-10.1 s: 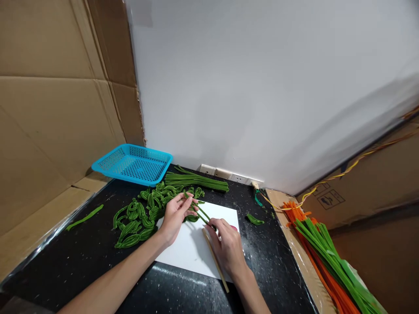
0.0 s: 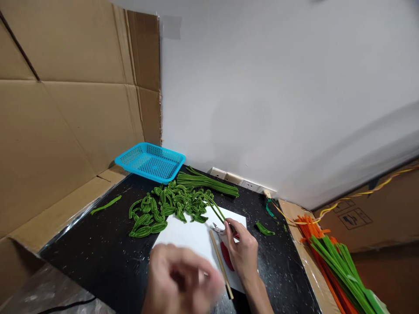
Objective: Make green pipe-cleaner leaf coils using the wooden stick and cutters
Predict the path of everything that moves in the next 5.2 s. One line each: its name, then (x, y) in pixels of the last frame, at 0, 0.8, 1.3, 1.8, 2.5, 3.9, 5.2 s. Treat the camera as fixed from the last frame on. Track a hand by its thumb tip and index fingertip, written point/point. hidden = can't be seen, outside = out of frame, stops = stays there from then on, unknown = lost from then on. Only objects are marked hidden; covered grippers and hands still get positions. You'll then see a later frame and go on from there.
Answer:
folded green pipe cleaner: (217, 210) (208, 214) (206, 242) (216, 229) (229, 224) (240, 227) (239, 231)
left hand: (209, 274)/(213, 279) (206, 200)/(207, 204) (221, 222)/(216, 236) (220, 219)/(221, 235) (226, 226)/(223, 239) (228, 237)/(223, 246) (226, 237)/(222, 244)
right hand: (227, 225)/(224, 222) (216, 229)/(212, 232) (221, 224)/(218, 222) (231, 219)/(228, 220) (236, 217)/(231, 218) (234, 217)/(226, 222) (262, 221)/(244, 222)

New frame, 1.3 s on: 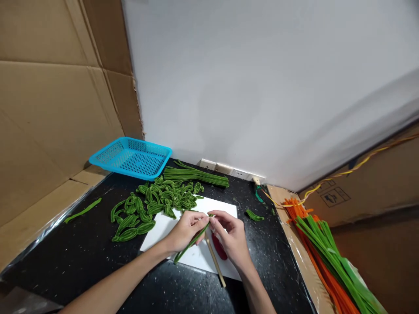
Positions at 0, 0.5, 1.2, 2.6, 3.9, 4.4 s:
folded green pipe cleaner: (195, 238) (205, 223) (219, 216) (230, 218) (229, 222) (229, 217)
left hand: (210, 216)/(206, 230) (209, 213)/(212, 228) (215, 220)/(213, 232) (217, 230)/(213, 239) (215, 230)/(212, 237) (215, 227)/(213, 229)
right hand: (211, 218)/(208, 216) (220, 212)/(218, 212) (225, 209)/(221, 209) (223, 209)/(216, 214) (251, 210)/(234, 212) (227, 210)/(222, 214)

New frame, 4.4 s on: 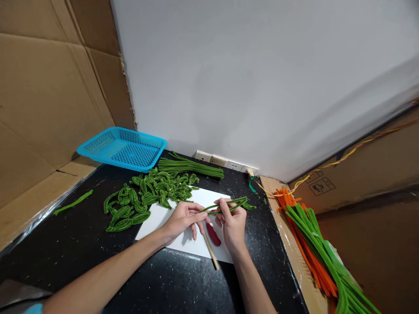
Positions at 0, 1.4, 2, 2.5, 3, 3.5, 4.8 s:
folded green pipe cleaner: (224, 206) (224, 205) (226, 207) (223, 207) (221, 205) (220, 205) (213, 207)
left hand: (210, 215)/(208, 217) (206, 207)/(202, 214) stops
right hand: (222, 199)/(217, 203) (248, 198)/(232, 196) (209, 210)/(211, 208) (227, 202)/(229, 204) (228, 198)/(228, 200) (228, 198)/(228, 204) (224, 200)/(222, 214)

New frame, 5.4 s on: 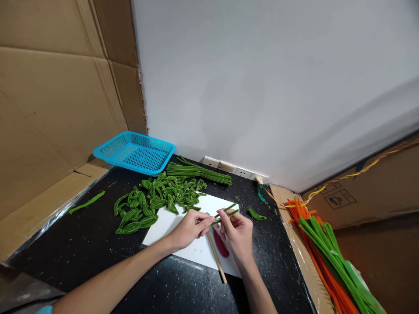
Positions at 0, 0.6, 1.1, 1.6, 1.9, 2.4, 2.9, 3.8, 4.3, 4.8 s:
left hand: (218, 216)/(202, 235) (218, 220)/(213, 237) (219, 219)/(214, 234) (217, 218)/(215, 232) (218, 219)/(214, 232) (217, 219)/(215, 235) (217, 217)/(211, 233) (217, 213)/(212, 230) (215, 217)/(217, 210) (219, 220)/(213, 232)
right hand: (219, 211)/(219, 220) (226, 208)/(219, 214) (226, 207)/(219, 213) (226, 207)/(220, 216) (228, 208)/(221, 216) (237, 205)/(232, 211) (239, 205)/(233, 209) (239, 206)/(236, 210) (232, 207)/(229, 210) (234, 206)/(233, 211)

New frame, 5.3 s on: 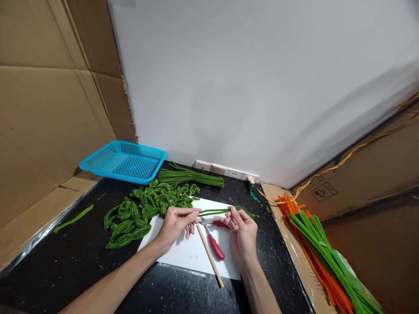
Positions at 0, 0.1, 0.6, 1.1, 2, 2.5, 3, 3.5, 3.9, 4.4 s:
folded green pipe cleaner: (212, 212) (213, 210) (208, 214) (210, 215) (195, 207) (195, 209) (205, 215) (205, 215) (204, 213) (204, 220)
left hand: (201, 213)/(202, 214) (200, 212)/(201, 209) (201, 220)/(203, 212) (201, 221)/(202, 217) (196, 205)/(198, 206) (199, 209)/(197, 206) (203, 216)/(200, 217) (206, 217)/(205, 226) (204, 214)/(202, 225) (205, 219)/(203, 231)
right hand: (231, 207)/(230, 212) (232, 207)/(231, 211) (228, 209)/(227, 212) (230, 207)/(228, 210) (205, 218)/(204, 219) (206, 217)/(204, 219) (219, 212)/(217, 212) (208, 215)/(206, 214) (207, 217)/(205, 218) (208, 222)/(202, 222)

